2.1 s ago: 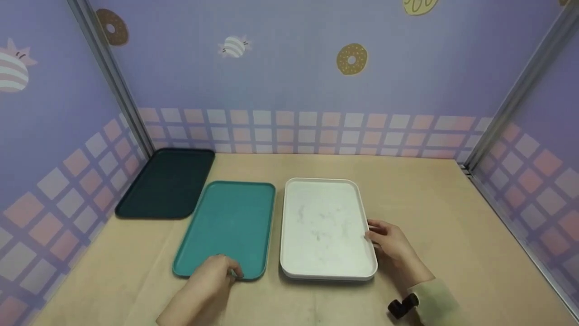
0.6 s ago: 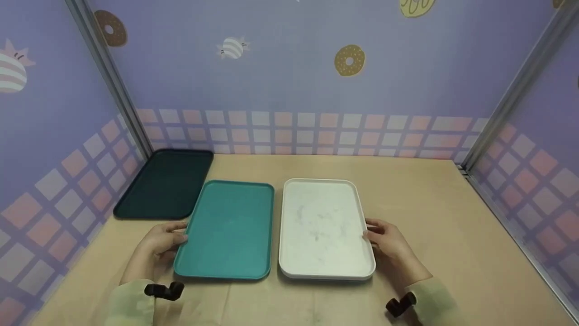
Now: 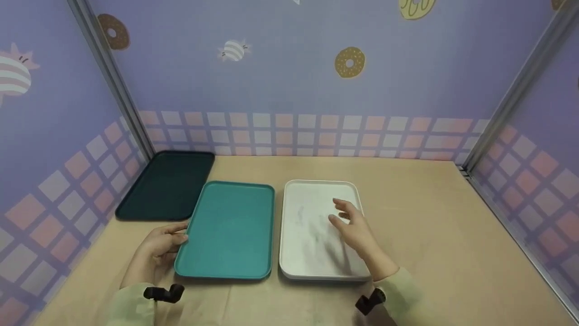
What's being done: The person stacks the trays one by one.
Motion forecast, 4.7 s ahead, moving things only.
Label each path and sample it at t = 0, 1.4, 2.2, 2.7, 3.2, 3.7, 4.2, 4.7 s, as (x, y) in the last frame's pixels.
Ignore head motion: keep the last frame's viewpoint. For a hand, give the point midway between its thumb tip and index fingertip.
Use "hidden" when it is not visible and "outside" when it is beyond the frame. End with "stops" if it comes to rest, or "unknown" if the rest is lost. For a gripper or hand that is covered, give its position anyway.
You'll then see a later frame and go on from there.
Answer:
light teal tray: (230, 227) (265, 209) (315, 212) (328, 218) (326, 222) stops
left hand: (186, 226) (218, 210) (267, 213) (282, 220) stops
right hand: (327, 205) (307, 210) (355, 212) (367, 216) (365, 223) stops

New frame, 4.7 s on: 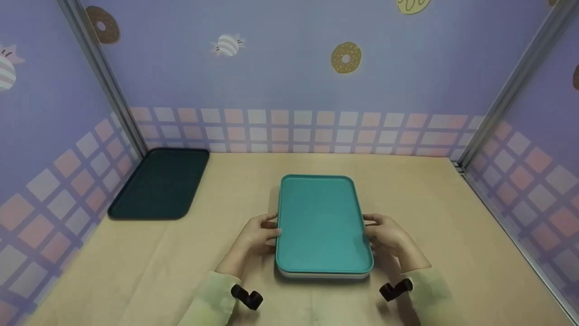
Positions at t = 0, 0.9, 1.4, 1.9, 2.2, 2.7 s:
left hand: (276, 219) (232, 209) (155, 213) (163, 217) (172, 219) unknown

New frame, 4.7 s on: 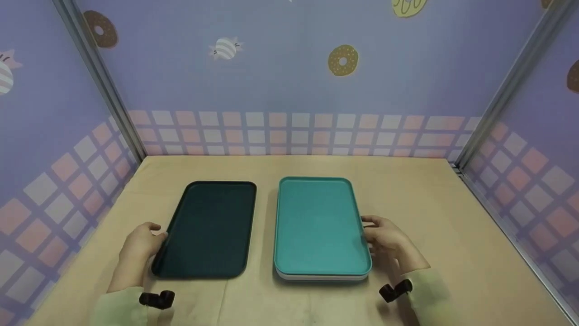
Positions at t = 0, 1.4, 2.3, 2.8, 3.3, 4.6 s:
dark green tray: hidden (212, 225) (243, 208) (273, 203) (307, 206) (321, 221)
right hand: (359, 223) (302, 202) (284, 205) (316, 203) (348, 207) (360, 221)

